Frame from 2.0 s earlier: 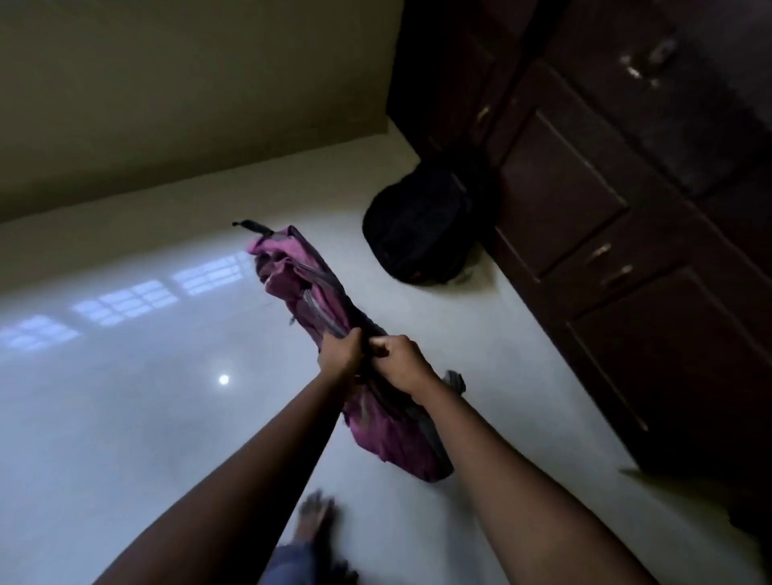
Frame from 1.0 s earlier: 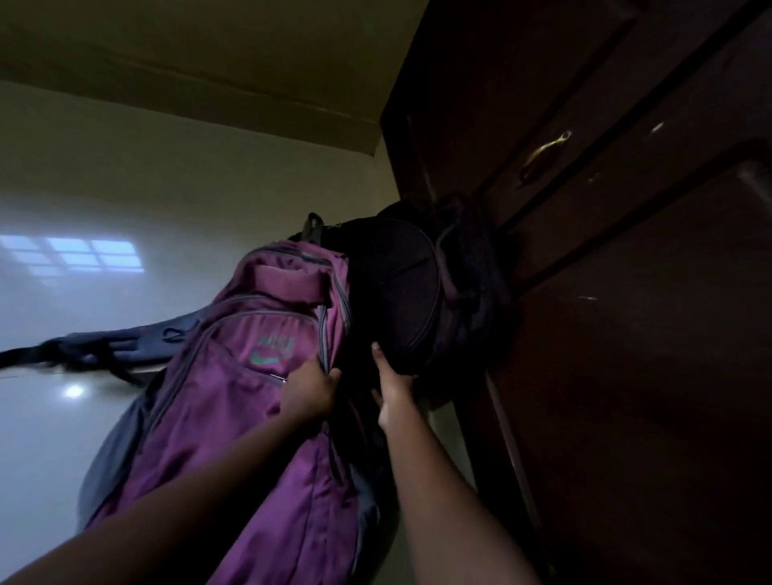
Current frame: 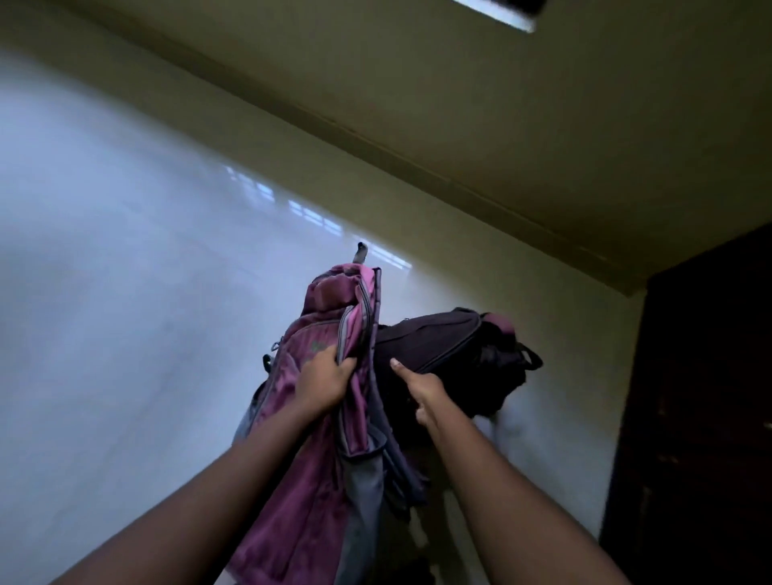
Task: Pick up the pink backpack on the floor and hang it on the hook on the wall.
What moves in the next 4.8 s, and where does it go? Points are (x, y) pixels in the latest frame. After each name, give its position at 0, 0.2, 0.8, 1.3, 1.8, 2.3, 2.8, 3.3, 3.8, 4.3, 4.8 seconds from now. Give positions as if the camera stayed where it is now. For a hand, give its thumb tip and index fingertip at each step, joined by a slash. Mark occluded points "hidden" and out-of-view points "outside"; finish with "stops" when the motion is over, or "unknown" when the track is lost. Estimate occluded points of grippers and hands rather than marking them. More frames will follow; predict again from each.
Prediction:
pink and grey backpack: (320, 428) (212, 440) outside outside outside outside outside outside outside outside outside
black backpack with purple patch: (449, 362) (372, 341) (41, 162) outside outside outside outside stops
left hand: (341, 350)/(338, 349) (218, 326)/(222, 329) outside outside outside outside outside outside outside outside outside
right hand: (375, 355)/(386, 373) (275, 334)/(298, 353) outside outside outside outside outside outside outside outside outside

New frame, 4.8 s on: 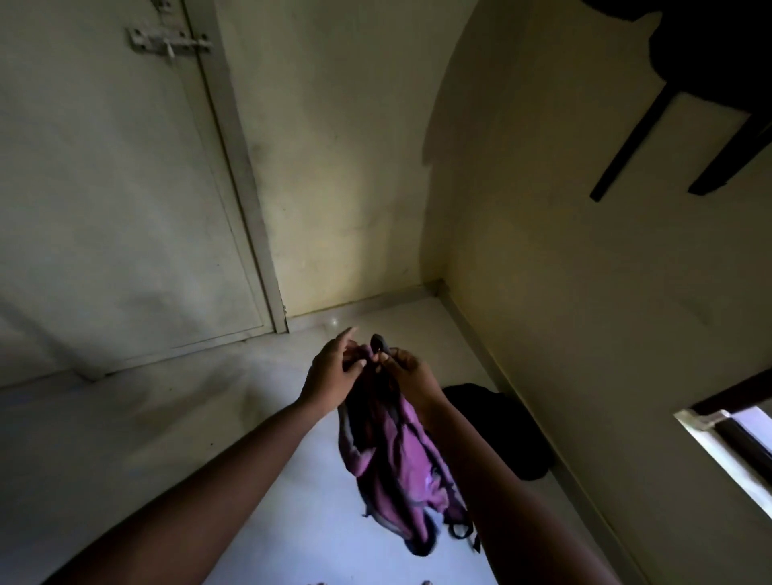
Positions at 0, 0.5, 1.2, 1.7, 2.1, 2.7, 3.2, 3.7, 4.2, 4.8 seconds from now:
pink and grey backpack: (392, 452) (388, 342) (487, 87) outside outside outside outside outside outside outside
left hand: (366, 359)/(359, 333) (403, 220)/(402, 216) outside outside outside outside outside outside outside outside
right hand: (381, 354)/(374, 360) (433, 235)/(429, 246) outside outside outside outside outside outside outside outside

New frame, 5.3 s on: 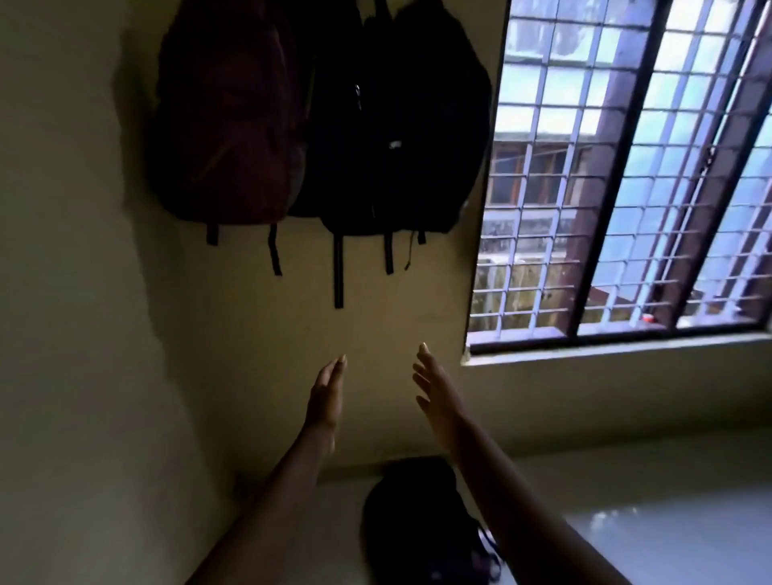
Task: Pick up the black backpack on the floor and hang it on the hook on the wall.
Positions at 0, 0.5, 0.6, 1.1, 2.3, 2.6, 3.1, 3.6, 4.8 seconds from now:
black backpack with purple patch: (422, 528) (422, 528) (422, 528) (422, 528) (486, 524) (478, 544) outside outside (529, 570)
left hand: (344, 360)/(342, 359) (440, 436)/(435, 437) (455, 440)/(449, 443) (463, 478)/(457, 482) (468, 505)/(460, 511) (474, 520)/(463, 517) outside/(474, 558) (503, 547)/(484, 531) (466, 472)/(450, 432)
right hand: (421, 351)/(415, 350) (502, 438)/(494, 445) (510, 449)/(503, 458) (477, 491)/(482, 504) (477, 506)/(475, 507) (486, 485)/(487, 497) (481, 537)/(490, 546) outside (476, 458)/(481, 466)

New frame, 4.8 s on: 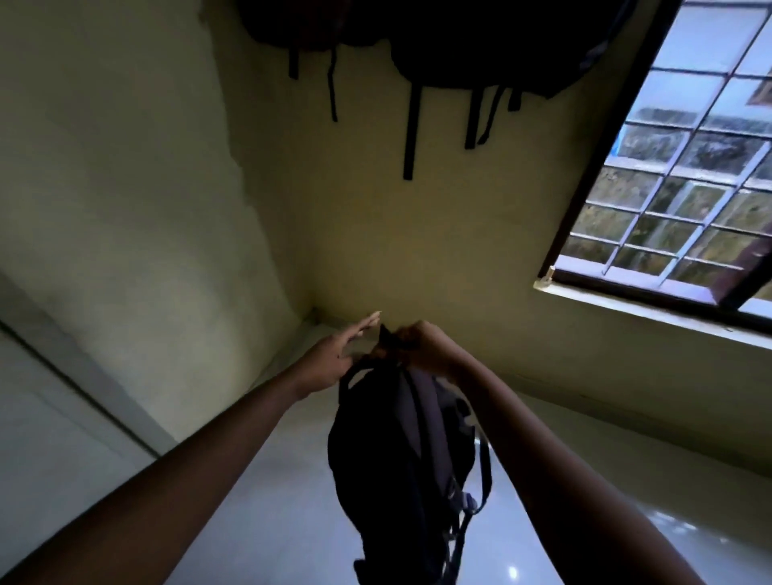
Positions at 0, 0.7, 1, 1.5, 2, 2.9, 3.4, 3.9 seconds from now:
black backpack with purple patch: (398, 464) (289, 233) (251, 133) (176, 15) outside outside outside outside
left hand: (370, 357)/(381, 318) (267, 132)/(267, 126) (200, 10)/(204, 14) outside outside outside outside outside
right hand: (386, 349)/(393, 360) (293, 135)/(288, 135) (220, 13)/(219, 13) outside outside outside outside outside

